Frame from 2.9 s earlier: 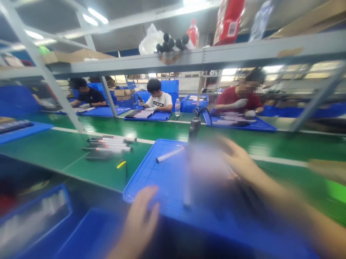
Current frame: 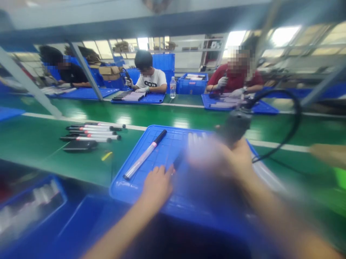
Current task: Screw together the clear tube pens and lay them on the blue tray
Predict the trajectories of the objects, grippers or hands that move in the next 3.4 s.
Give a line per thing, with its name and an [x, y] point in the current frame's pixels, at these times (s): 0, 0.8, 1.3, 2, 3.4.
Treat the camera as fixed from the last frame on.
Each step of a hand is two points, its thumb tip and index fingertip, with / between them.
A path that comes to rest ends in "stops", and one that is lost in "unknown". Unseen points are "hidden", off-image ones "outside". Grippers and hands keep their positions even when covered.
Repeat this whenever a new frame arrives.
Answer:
dark gray electric screwdriver: [232, 132] [187, 136] [186, 136] [200, 133] [220, 135]
clear tube pen with orange ring: [171, 172] [170, 174] [170, 174] [166, 166] [157, 159]
left hand: [168, 180]/[172, 165] [169, 183]/[174, 168] [169, 183]/[174, 168] [166, 171]/[167, 161] [187, 186]/[186, 173]
right hand: [208, 141]/[212, 137] [177, 136]/[181, 134] [178, 137]/[180, 136] [187, 134]/[192, 130] [202, 139]/[204, 135]

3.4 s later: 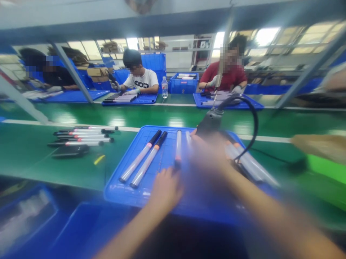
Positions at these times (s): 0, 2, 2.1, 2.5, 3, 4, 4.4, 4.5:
dark gray electric screwdriver: [207, 132] [180, 142] [186, 139] [197, 138] [213, 142] stops
left hand: [181, 183]/[181, 170] [172, 185]/[173, 173] [172, 184]/[172, 172] [180, 173]/[179, 175] [196, 193]/[199, 183] stops
right hand: [192, 136]/[194, 132] [167, 144]/[172, 143] [170, 142]/[175, 140] [183, 143]/[184, 140] [199, 144]/[199, 141] [195, 146]/[197, 144] stops

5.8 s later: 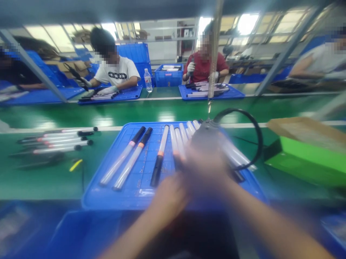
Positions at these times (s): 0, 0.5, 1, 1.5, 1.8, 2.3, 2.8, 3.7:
dark gray electric screwdriver: [205, 142] [204, 141] [209, 139] [217, 135] [225, 130] [214, 131] [203, 135] [201, 136]
left hand: [191, 193]/[194, 184] [191, 192]/[193, 184] [187, 191]/[189, 177] [192, 170]/[189, 171] [193, 172]/[193, 165] [190, 186]/[194, 176] stops
right hand: [185, 148]/[188, 146] [183, 148]/[187, 144] [191, 144]/[191, 140] [196, 143]/[195, 140] [203, 137]/[203, 134] [196, 137]/[199, 133] [187, 140]/[190, 137] [184, 143]/[192, 138]

